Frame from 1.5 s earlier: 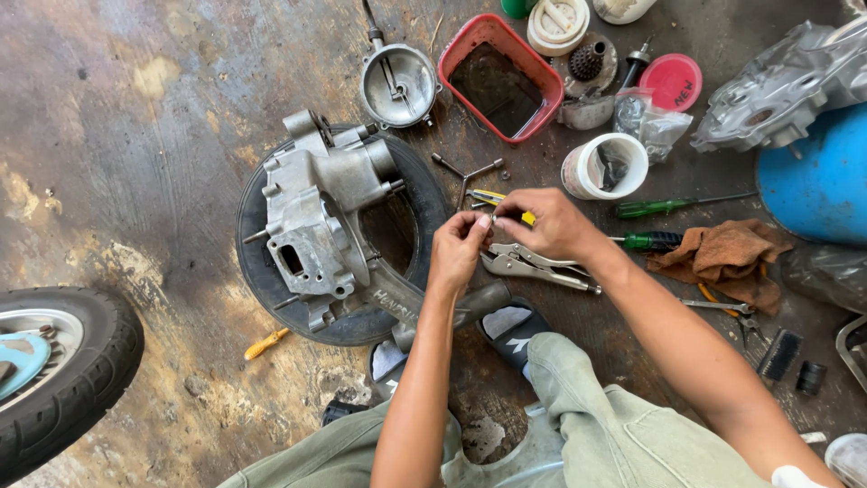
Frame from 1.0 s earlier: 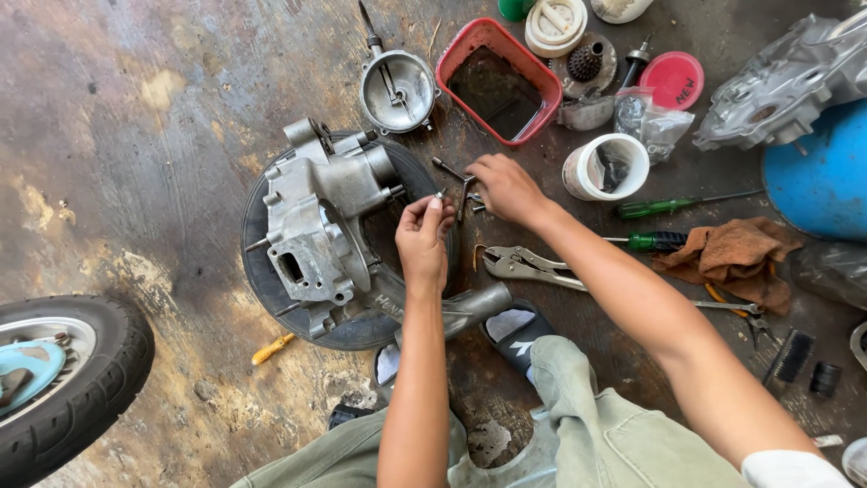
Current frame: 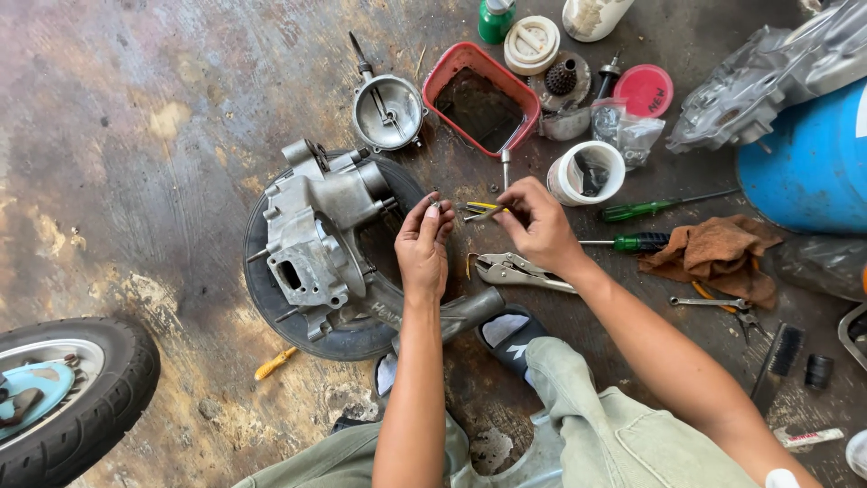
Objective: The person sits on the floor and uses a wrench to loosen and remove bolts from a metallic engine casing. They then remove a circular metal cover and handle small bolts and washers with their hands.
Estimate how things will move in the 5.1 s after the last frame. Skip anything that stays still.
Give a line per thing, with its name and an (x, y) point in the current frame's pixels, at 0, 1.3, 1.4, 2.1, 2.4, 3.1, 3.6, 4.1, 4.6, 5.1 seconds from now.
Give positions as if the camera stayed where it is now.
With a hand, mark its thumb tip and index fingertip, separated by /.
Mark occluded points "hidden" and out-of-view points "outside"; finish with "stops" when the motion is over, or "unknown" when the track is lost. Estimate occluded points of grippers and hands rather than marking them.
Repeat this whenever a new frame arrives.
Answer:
Y-shaped three-way socket wrench: (505, 201) (522, 235) (522, 235) (701, 298) (724, 290) (462, 364) (350, 340) (346, 326) (371, 334) (365, 376)
small silver bolt with nut: (436, 205) (482, 201) (481, 197) (717, 297) (681, 303) (495, 335) (371, 318) (373, 302) (391, 330) (399, 316)
small silver spanner: (709, 302) (709, 302) (709, 302) (707, 319) (726, 300) (574, 391) (404, 364) (401, 346) (413, 358) hidden
left hand: (434, 209)/(432, 195) (475, 207)/(479, 194) (472, 205)/(478, 191) (710, 304)/(712, 295) (723, 300)/(722, 283) (489, 364)/(476, 329) (378, 344)/(364, 312) (373, 324)/(360, 295) (401, 340)/(369, 308) (394, 353)/(339, 322)
right hand: (496, 218)/(497, 203) (524, 239)/(511, 226) (520, 237)/(506, 212) (688, 319)/(690, 300) (707, 301)/(714, 293) (591, 386)/(548, 357) (419, 355)/(382, 323) (404, 347)/(404, 326) (395, 351)/(385, 329) (402, 336)/(390, 315)

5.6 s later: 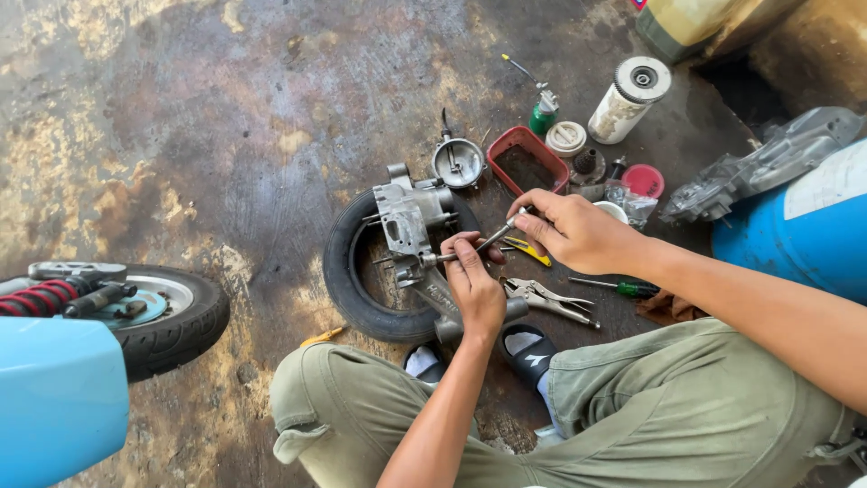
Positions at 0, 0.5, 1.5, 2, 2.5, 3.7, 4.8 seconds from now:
Y-shaped three-way socket wrench: (474, 251) (465, 252) (458, 251) (454, 248) (461, 250) (461, 250) (463, 259)
small silver bolt with nut: (520, 213) (499, 228) (512, 219) (501, 227) (497, 234) (495, 235) (502, 237)
left hand: (458, 244)/(478, 235) (453, 240)/(462, 236) (488, 234)/(386, 223) (501, 238)/(485, 212) (491, 241)/(490, 234) (487, 242)/(496, 247) (502, 245)/(496, 237)
right hand: (524, 221)/(516, 221) (501, 235)/(492, 225) (528, 224)/(517, 213) (517, 223)/(504, 217) (513, 244)/(497, 222) (512, 239)/(501, 219) (516, 236)/(510, 241)

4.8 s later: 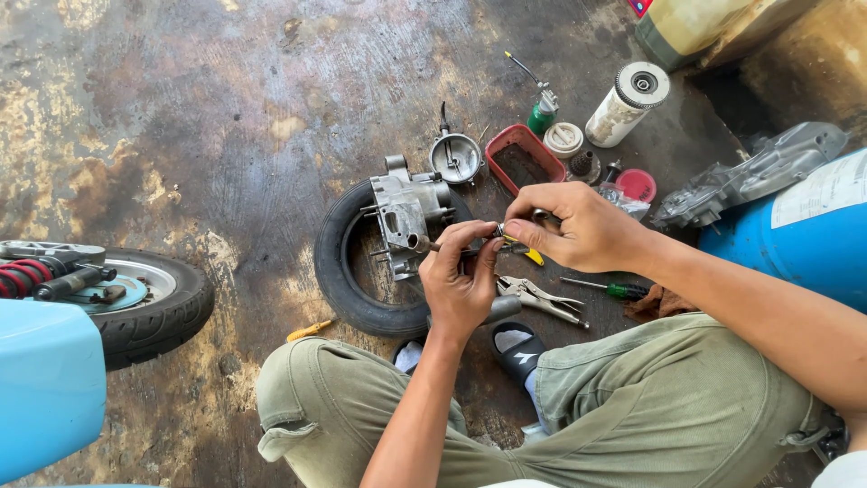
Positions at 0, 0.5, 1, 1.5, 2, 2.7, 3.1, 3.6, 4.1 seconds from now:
right hand: (515, 229)/(509, 234) (515, 230)/(509, 233) (523, 236)/(515, 228) (519, 239)/(512, 230) (519, 233)/(511, 235) (515, 232)/(510, 235) (519, 243)/(507, 230) stops

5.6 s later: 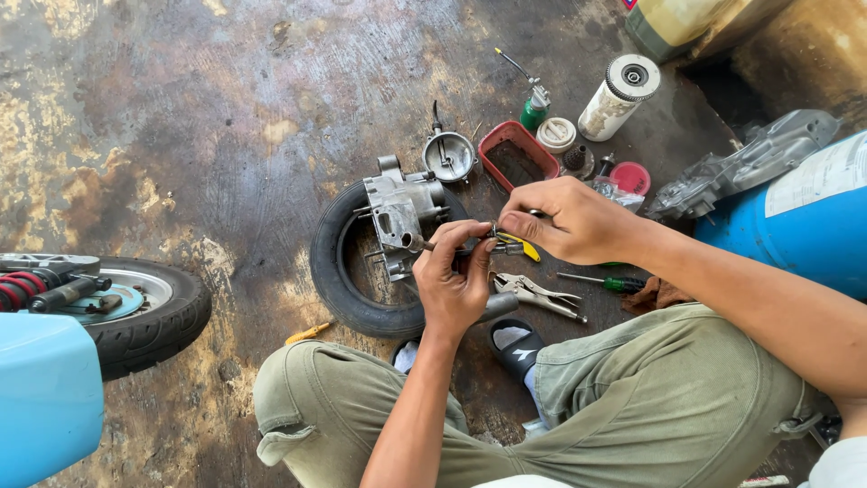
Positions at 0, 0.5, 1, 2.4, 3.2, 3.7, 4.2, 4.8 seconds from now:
small silver spanner: (532, 213) (516, 227) (520, 204) (519, 235) (519, 211) (520, 196) (518, 215) (521, 220)
left hand: (493, 237)/(490, 229) (491, 238)/(488, 232) (487, 234)/(483, 224) (485, 243)/(494, 244) (470, 239)/(488, 252) (477, 231)/(477, 227) (490, 235)/(480, 235) (494, 238)/(485, 242)
right hand: (509, 215)/(513, 236) (502, 227)/(503, 234) (518, 221)/(490, 187) (506, 237)/(485, 224) (504, 235)/(486, 226) (522, 211)/(499, 200) (504, 221)/(490, 209) (506, 227)/(512, 227)

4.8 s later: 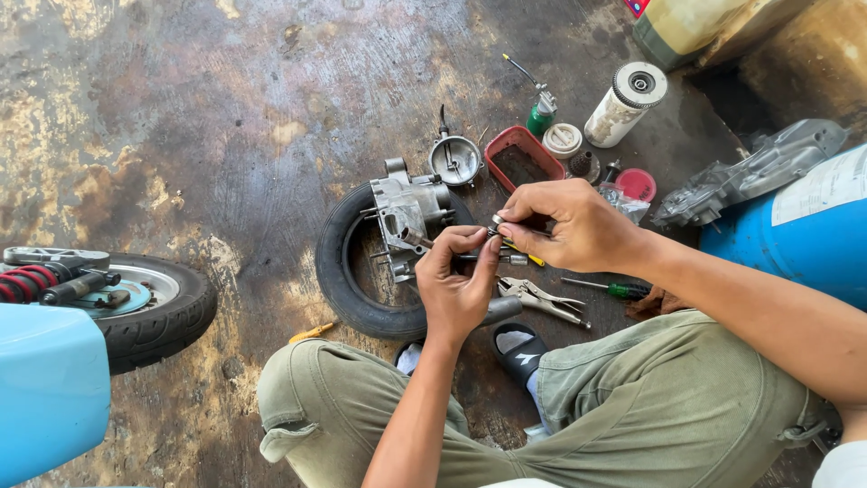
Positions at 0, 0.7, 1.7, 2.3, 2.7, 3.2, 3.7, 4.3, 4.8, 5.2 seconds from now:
small silver spanner: (523, 222) (528, 235) (534, 215) (534, 216) (536, 215) (534, 219) (537, 213) (538, 213) (541, 217) (540, 226)
left hand: (496, 240)/(487, 244) (474, 243)/(496, 253) (491, 238)/(486, 237) (492, 239)/(485, 237) (493, 240)/(486, 238) (491, 240)/(486, 237) (495, 238)/(493, 221) (494, 237)/(491, 221) (490, 241)/(488, 225) (488, 241)/(486, 223)
right hand: (508, 230)/(514, 230) (507, 239)/(510, 233) (508, 235)/(506, 236) (507, 233)/(503, 240) (510, 234)/(506, 241) (507, 228)/(512, 246) (510, 236)/(509, 235) (512, 232)/(503, 227) (506, 230)/(497, 226) (507, 234)/(493, 226)

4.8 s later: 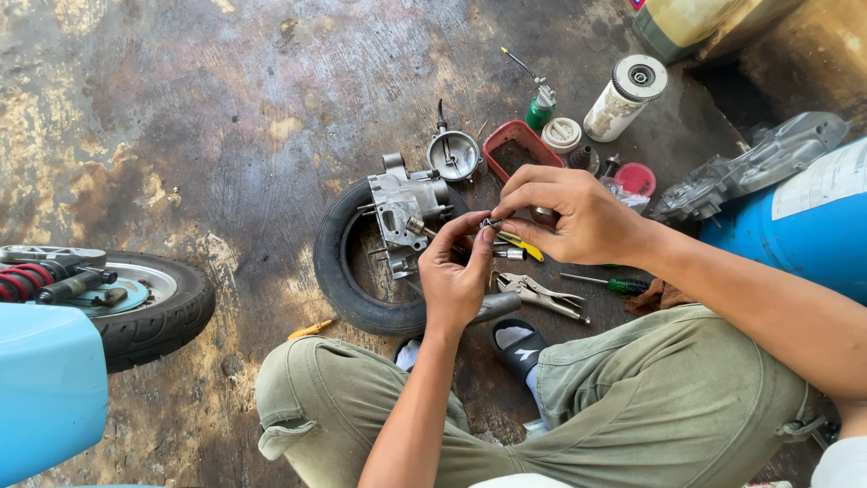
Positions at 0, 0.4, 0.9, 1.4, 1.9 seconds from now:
small silver bolt with nut: (488, 222) (488, 223) (491, 223) (501, 238) (500, 233)
small silver spanner: (542, 210) (541, 220) (542, 217) (534, 237) (555, 232)
left hand: (490, 235)/(488, 219) (488, 235)/(486, 217) (494, 235)/(488, 218) (495, 241)/(500, 232) (493, 243)/(498, 234)
right hand: (506, 224)/(497, 221) (507, 228)/(493, 220) (507, 223)/(494, 219) (512, 243)/(496, 231) (532, 238)/(524, 230)

